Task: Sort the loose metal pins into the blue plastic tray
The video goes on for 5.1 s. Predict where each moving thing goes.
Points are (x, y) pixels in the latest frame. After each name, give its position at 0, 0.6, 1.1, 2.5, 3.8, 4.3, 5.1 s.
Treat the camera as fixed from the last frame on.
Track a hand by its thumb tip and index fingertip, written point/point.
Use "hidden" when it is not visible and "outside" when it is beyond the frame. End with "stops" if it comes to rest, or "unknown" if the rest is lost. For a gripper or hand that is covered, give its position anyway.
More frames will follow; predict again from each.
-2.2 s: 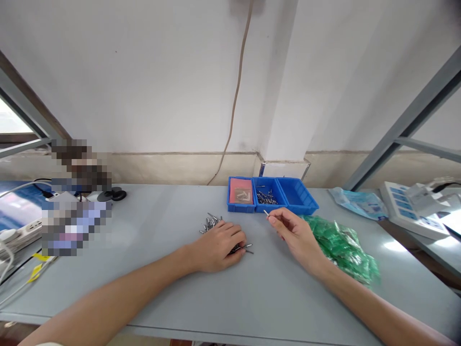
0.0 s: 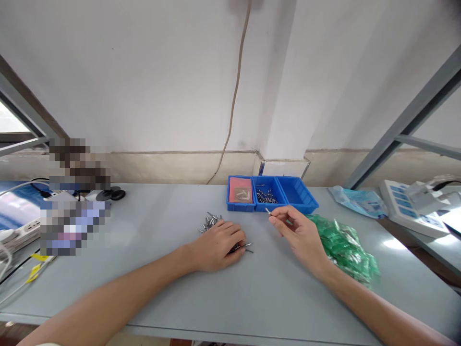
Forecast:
right hand: (271, 216)/(272, 218) (269, 220)/(264, 225) (270, 217)/(264, 222) (276, 210)/(270, 218) (272, 214)/(271, 218) (272, 215)/(269, 218) (275, 209)/(277, 224)

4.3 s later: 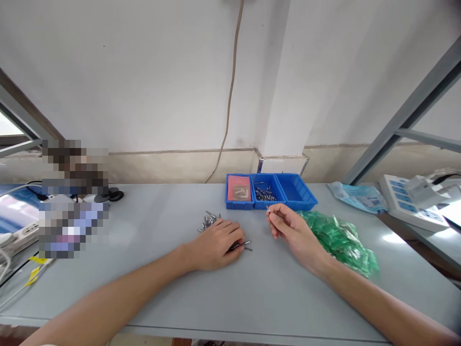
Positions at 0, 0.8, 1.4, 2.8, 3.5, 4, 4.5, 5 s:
small silver metal pin: (268, 210) (266, 205) (268, 193) (259, 225) (272, 212) (269, 216) (270, 211) (264, 211)
right hand: (271, 212)/(268, 215) (273, 206)/(275, 221) (276, 199)/(271, 195) (263, 216)/(268, 223) (267, 210)/(268, 220) (270, 208)/(265, 216) (272, 206)/(266, 208) (267, 210)/(265, 221)

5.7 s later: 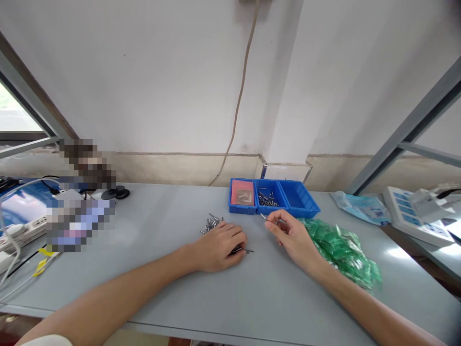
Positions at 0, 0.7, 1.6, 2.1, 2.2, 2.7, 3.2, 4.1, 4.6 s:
small silver metal pin: (264, 217) (266, 216) (270, 214) (270, 214) (270, 214) (270, 212) (269, 213) (271, 211) (274, 210)
right hand: (266, 221)/(269, 225) (270, 219)/(270, 227) (273, 216)/(273, 220) (274, 216)/(275, 220) (274, 216)/(275, 220) stops

